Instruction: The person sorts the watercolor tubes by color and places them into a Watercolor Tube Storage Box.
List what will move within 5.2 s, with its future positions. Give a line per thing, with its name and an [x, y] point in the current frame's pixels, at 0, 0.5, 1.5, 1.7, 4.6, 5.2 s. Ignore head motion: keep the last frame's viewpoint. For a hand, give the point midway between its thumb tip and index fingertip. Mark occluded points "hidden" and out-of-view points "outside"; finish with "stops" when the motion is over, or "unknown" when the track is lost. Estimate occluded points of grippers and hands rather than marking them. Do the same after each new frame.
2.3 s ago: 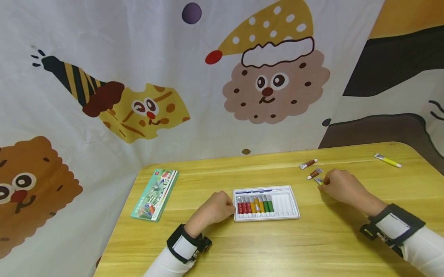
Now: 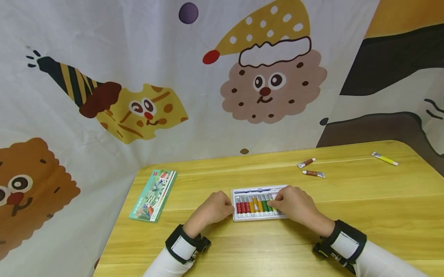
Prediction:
yellow watercolor tube: [385, 159] [385, 159] [385, 159] [385, 159] hidden [342, 155]
right hand: [275, 207] [277, 207] [278, 202] [283, 191] unknown

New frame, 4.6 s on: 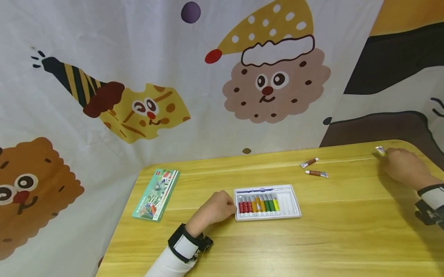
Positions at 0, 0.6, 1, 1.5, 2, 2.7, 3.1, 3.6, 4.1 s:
yellow watercolor tube: hidden [345, 155] [311, 172] [287, 194] [282, 203] stops

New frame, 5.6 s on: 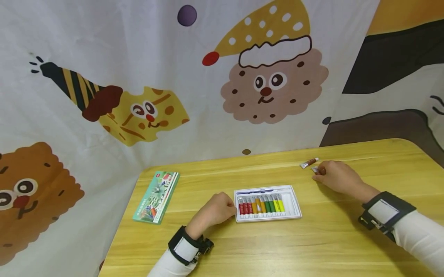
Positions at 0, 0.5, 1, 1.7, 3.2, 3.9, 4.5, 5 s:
brown watercolor tube: [318, 172] [315, 171] [302, 179] [287, 197] [285, 204] stops
right hand: [320, 178] [318, 176] [303, 183] [287, 203] [288, 208] [290, 187] [310, 165] [311, 165]

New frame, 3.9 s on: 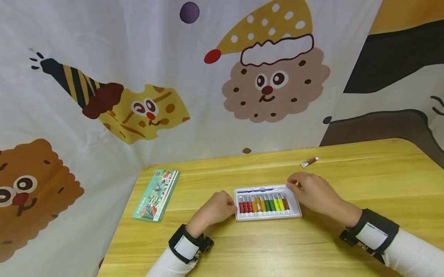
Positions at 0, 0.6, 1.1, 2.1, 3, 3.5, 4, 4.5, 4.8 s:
brown watercolor tube: [310, 162] [308, 163] [307, 162] [298, 177] [291, 197] [290, 202] stops
right hand: [291, 186] [310, 164] [312, 165] [298, 179] [291, 203] [290, 204] [293, 205] [296, 202] [301, 195]

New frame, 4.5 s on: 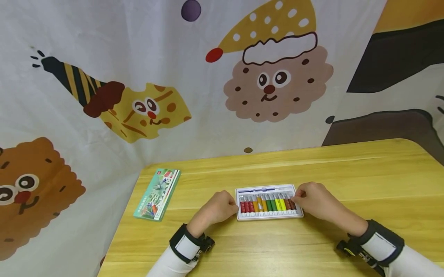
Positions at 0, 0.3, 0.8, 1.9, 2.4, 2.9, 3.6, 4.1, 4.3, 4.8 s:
green illustrated watercolor box sleeve: [157, 195] [157, 195] [157, 195] [157, 195] [158, 194] [158, 194] [173, 200] [176, 205] stops
left hand: [235, 212] [235, 213] [235, 213] [218, 204] [166, 196] [155, 207] [158, 211] [160, 207] [162, 204] [149, 198]

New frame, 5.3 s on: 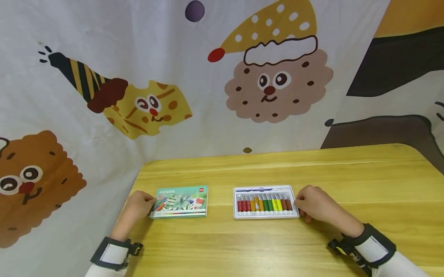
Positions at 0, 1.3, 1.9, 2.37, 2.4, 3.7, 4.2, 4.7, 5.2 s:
green illustrated watercolor box sleeve: [180, 202] [207, 204] [211, 203] [218, 203] [219, 203] [240, 202] [248, 202] [255, 202] [262, 202]
left hand: [155, 205] [182, 207] [186, 205] [193, 205] [194, 204] [215, 204] [222, 205] [230, 206] [236, 206]

